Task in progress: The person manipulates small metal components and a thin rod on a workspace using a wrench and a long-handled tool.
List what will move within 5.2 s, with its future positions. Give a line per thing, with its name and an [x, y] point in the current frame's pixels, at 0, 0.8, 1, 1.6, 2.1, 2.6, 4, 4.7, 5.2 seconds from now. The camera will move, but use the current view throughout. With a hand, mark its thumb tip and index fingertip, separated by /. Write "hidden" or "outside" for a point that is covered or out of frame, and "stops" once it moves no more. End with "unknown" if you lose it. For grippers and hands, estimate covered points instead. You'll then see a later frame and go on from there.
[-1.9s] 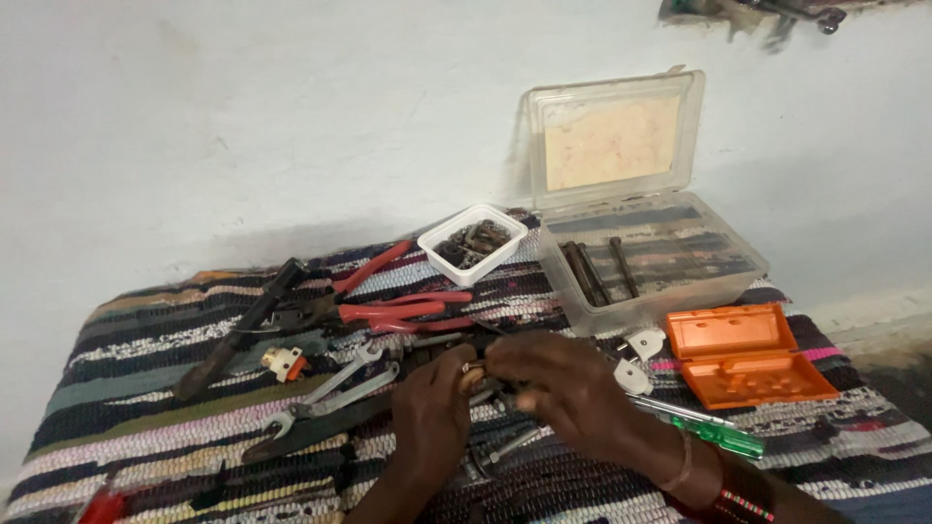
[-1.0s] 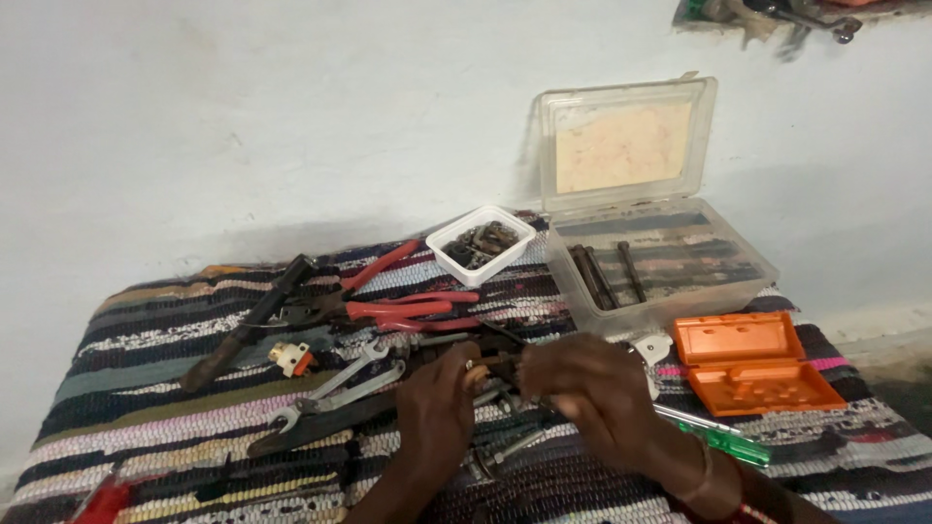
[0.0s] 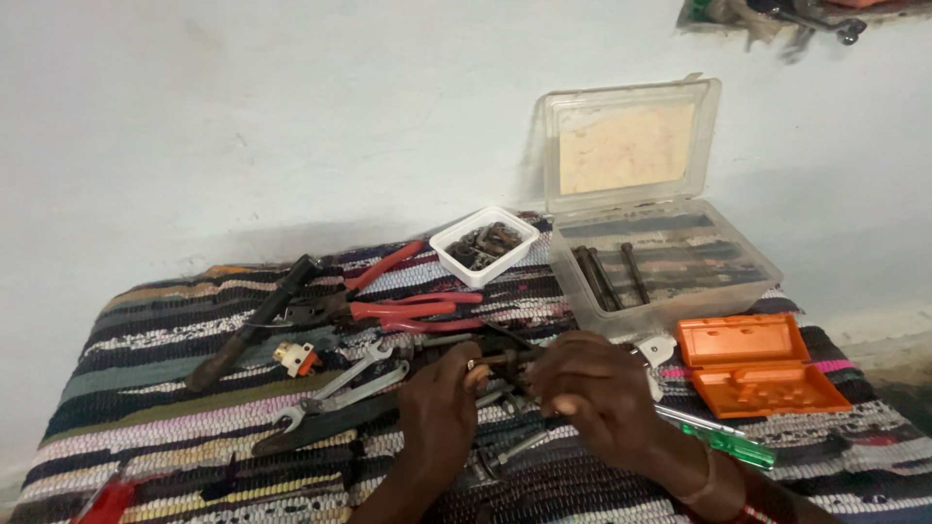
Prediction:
long dark metal bolt with nut: [505, 360] [506, 357] [505, 360] [498, 356] [503, 357] [501, 359] [493, 361] [490, 362] [487, 357]
left hand: [484, 365]/[476, 349] [476, 364]/[474, 350] [474, 368]/[473, 348] [467, 360]/[472, 345] [465, 356]/[469, 341] [464, 354]/[467, 344] [452, 352]/[460, 342] [438, 349]/[452, 337] [440, 346]/[452, 336]
right hand: [545, 388]/[534, 402] [569, 367]/[543, 372] [553, 380]/[530, 383] [561, 372]/[526, 351] [567, 351]/[531, 353] [567, 369]/[535, 339] [547, 358]/[525, 325] [550, 351]/[521, 320] [535, 365]/[511, 337]

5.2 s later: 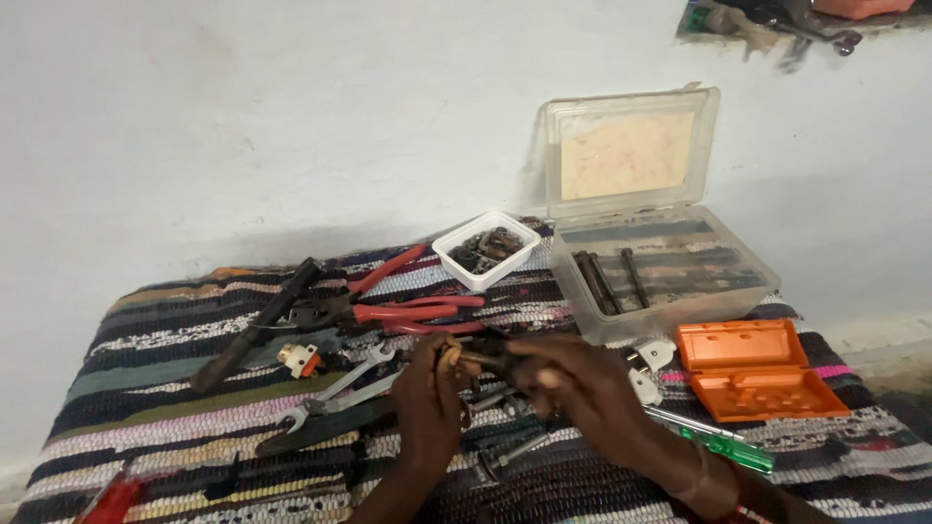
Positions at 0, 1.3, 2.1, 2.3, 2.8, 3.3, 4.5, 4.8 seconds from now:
long dark metal bolt with nut: [491, 361] [490, 370] [489, 379] [493, 379] [508, 357] [512, 362] [513, 357] [515, 352]
left hand: [444, 350]/[456, 340] [443, 351]/[450, 337] [456, 355]/[467, 353] [461, 356]/[472, 353] [485, 365]/[473, 332] [466, 347]/[474, 365] [448, 340]/[469, 374] [478, 356]/[477, 343]
right hand: [539, 370]/[515, 342] [555, 362]/[537, 329] [514, 392]/[502, 375] [508, 393]/[501, 377] [530, 371]/[534, 345] [531, 377]/[535, 350] [533, 374]/[532, 345] [535, 365]/[533, 338]

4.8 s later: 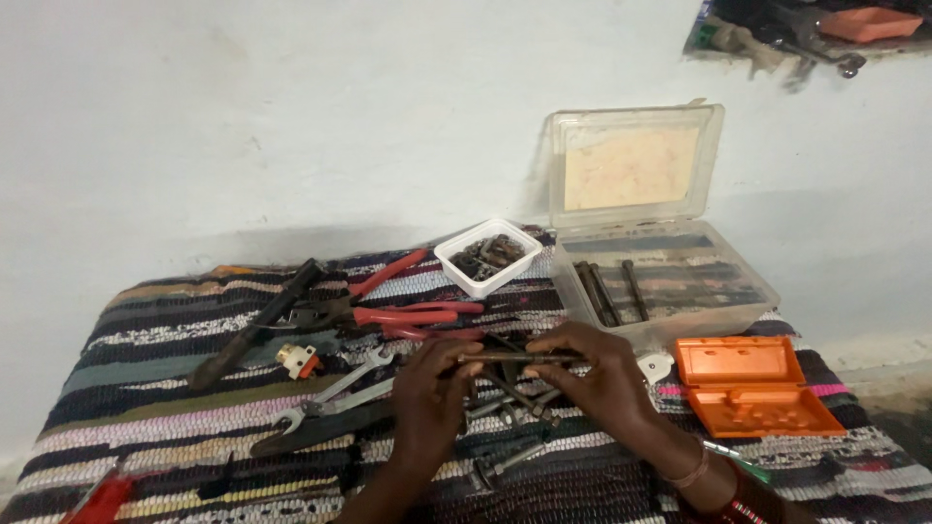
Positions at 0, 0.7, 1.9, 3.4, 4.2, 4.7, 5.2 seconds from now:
long dark metal bolt with nut: [513, 358] [519, 359] [519, 353] [520, 363] [486, 386] stops
left hand: [475, 361]/[475, 348] [473, 363]/[473, 345] [489, 368]/[472, 343] [500, 379]/[494, 355] [415, 425]/[408, 405] outside unknown
right hand: [532, 372]/[531, 345] [533, 374]/[533, 348] [535, 368]/[535, 346] [531, 376]/[530, 351] [506, 399]/[506, 377] [502, 405]/[502, 385] [502, 397]/[500, 376]

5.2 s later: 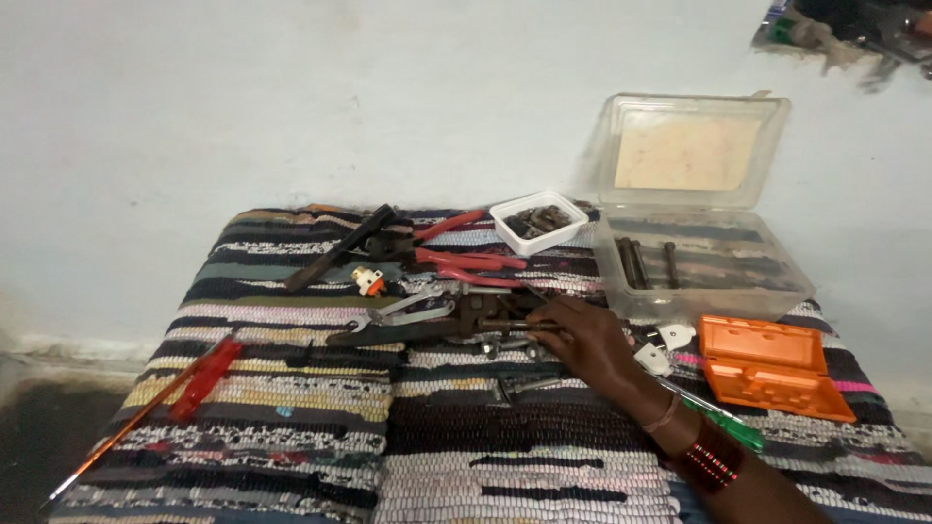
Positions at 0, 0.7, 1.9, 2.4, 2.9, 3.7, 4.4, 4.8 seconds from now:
long dark metal bolt with nut: [518, 325] [521, 309] [362, 307] [373, 309] [470, 284] [511, 309] [515, 320] [520, 322]
silver double open-ended wrench: [396, 307] [396, 307] hidden [422, 291] [563, 281] [595, 296] [580, 305] [584, 310]
right hand: [530, 336]/[530, 318] [528, 319]/[526, 300] [428, 313]/[424, 302] [443, 297]/[435, 295] [556, 279]/[548, 281] [578, 292]/[588, 316] [561, 301]/[566, 316] [557, 308]/[559, 310]

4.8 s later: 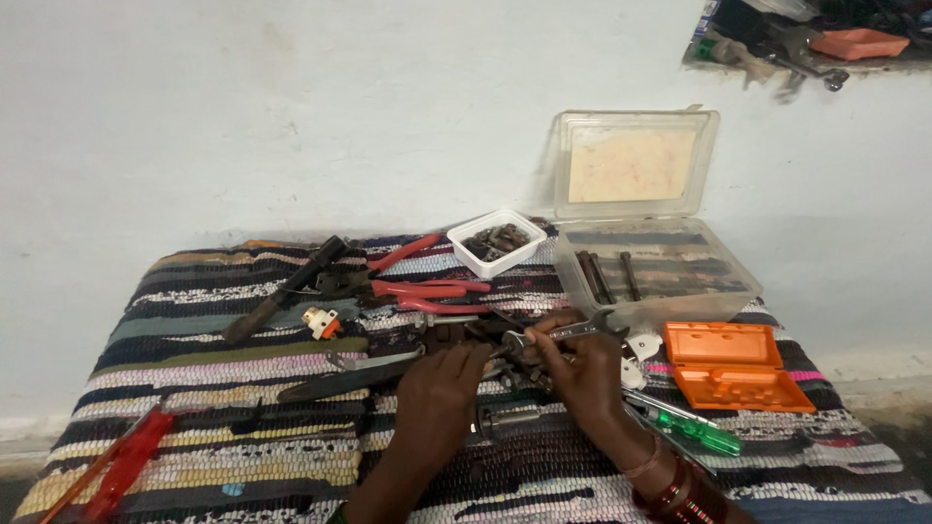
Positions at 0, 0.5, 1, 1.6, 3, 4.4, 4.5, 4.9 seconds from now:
long dark metal bolt with nut: [497, 354] [490, 349] [485, 351] [476, 349] [479, 326] [500, 357] [503, 369] [506, 393]
silver double open-ended wrench: [561, 333] [549, 330] [544, 337] [550, 349] [511, 338] [524, 352] [534, 346] [544, 331]
left hand: [476, 370]/[482, 347] [479, 367]/[477, 347] [479, 361]/[474, 346] [478, 360]/[488, 390] [468, 350]/[467, 356] [474, 361]/[492, 410] [480, 369]/[492, 423] [493, 379]/[506, 435]
right hand: [533, 334]/[535, 335] [543, 330]/[533, 328] [535, 340]/[528, 333] [533, 349]/[522, 347] [522, 355]/[532, 360] [531, 359]/[518, 334] [533, 357]/[521, 338] [528, 348]/[520, 322]

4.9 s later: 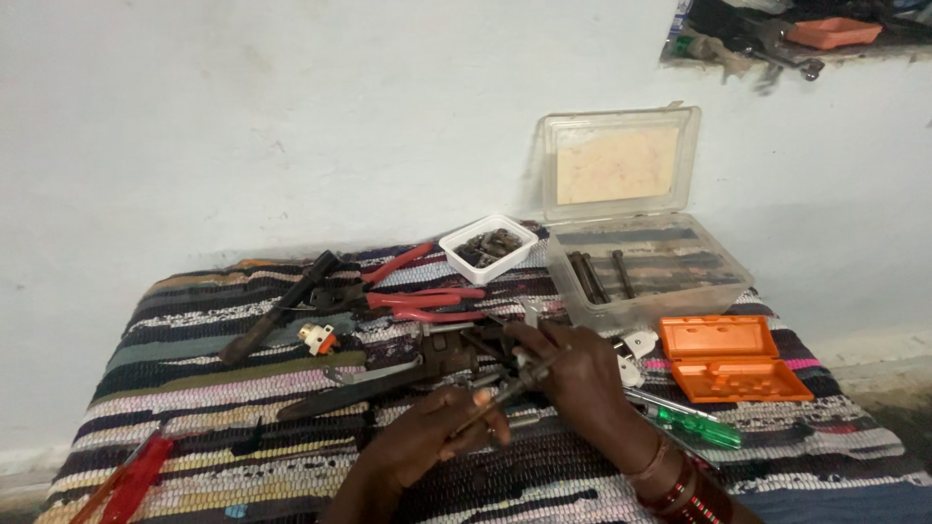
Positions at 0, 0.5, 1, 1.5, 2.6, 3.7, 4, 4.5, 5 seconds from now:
long dark metal bolt with nut: [498, 399] [523, 394] [510, 363] [499, 360] [492, 368] [453, 332] [463, 348] [513, 390] [475, 371]
silver double open-ended wrench: [534, 335] [531, 292] [589, 289] [561, 321] [547, 345] [517, 334] [518, 343] [551, 357] [526, 351]
left hand: [484, 385]/[500, 441] [487, 390]/[504, 439] [478, 374]/[494, 401] [483, 373]/[486, 390] [481, 372]/[489, 397] [434, 345]/[464, 371] [444, 350]/[472, 383] [487, 387]/[495, 426] [471, 368]/[479, 402]
right hand: [519, 352]/[510, 327] [570, 317]/[542, 320] [565, 315]/[571, 280] [542, 335]/[565, 282] [537, 348]/[558, 313] [539, 348]/[538, 320] [538, 357]/[534, 346] [558, 318]/[567, 311] [566, 351]/[551, 334]

